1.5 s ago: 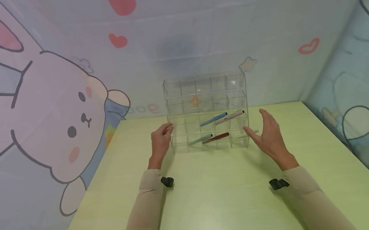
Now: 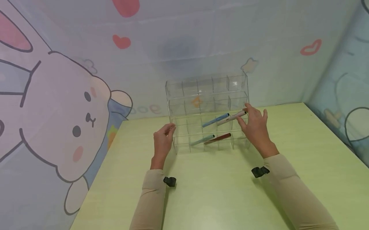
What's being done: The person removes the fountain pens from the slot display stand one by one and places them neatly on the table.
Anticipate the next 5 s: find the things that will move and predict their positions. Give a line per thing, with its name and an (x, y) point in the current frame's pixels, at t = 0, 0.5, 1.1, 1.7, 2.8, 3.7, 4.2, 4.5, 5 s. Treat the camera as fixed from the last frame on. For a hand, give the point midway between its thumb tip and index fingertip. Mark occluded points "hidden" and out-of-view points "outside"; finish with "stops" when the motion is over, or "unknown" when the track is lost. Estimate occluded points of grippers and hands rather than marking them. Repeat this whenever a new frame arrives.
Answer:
pale pink fountain pen: (232, 118) (233, 117) (235, 116) (245, 109) (250, 114) (234, 132) (215, 168) (209, 179) (205, 185)
right hand: (236, 111) (236, 112) (239, 110) (248, 106) (252, 103) (232, 115) (207, 147) (200, 156) (199, 165)

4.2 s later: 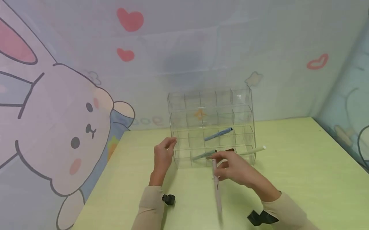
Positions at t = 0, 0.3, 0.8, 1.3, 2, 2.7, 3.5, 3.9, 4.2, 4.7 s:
pale pink fountain pen: (217, 185) (211, 196) (206, 203) (206, 207) stops
right hand: (209, 161) (202, 171) (201, 179) (201, 184) (201, 187) (201, 191) (199, 189) (199, 184) (203, 169) (219, 142)

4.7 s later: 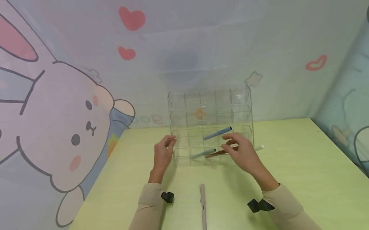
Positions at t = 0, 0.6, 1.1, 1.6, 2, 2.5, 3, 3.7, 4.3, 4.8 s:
blue fountain pen: (218, 133) (218, 133) (218, 133) (218, 134) (223, 132) (230, 127) (243, 121) (248, 120) (252, 120) (252, 125)
right hand: (218, 141) (226, 128) (221, 129) (220, 130) (224, 126) (233, 122) (250, 118) (256, 115) stops

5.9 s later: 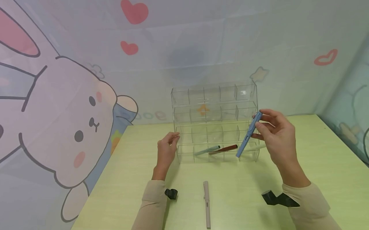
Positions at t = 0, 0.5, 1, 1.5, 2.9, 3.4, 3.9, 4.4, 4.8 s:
blue fountain pen: (249, 134) (240, 147) (232, 165) (224, 182) (223, 202) (215, 205) (211, 206) (210, 205) (208, 204)
right hand: (250, 118) (240, 128) (228, 144) (217, 159) (208, 181) (208, 184) (206, 186) (204, 183) (202, 183)

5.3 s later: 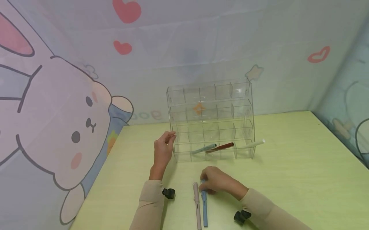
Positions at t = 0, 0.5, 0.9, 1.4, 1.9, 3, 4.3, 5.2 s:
right hand: (198, 183) (198, 181) (197, 181) (196, 178) (205, 159) (252, 134) (251, 137) (255, 131)

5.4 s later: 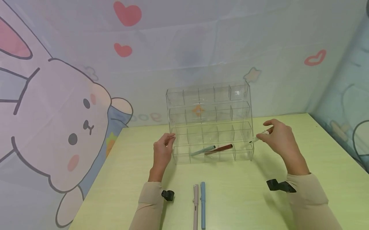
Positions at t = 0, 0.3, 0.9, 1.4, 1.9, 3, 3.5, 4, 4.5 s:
white fountain pen: (256, 139) (256, 133) (263, 123) (265, 126) (262, 131) (241, 147) (235, 158) (229, 167) (220, 181)
right hand: (254, 129) (257, 121) (267, 110) (265, 109) (260, 111) (238, 129) (230, 138) (223, 146) (211, 159)

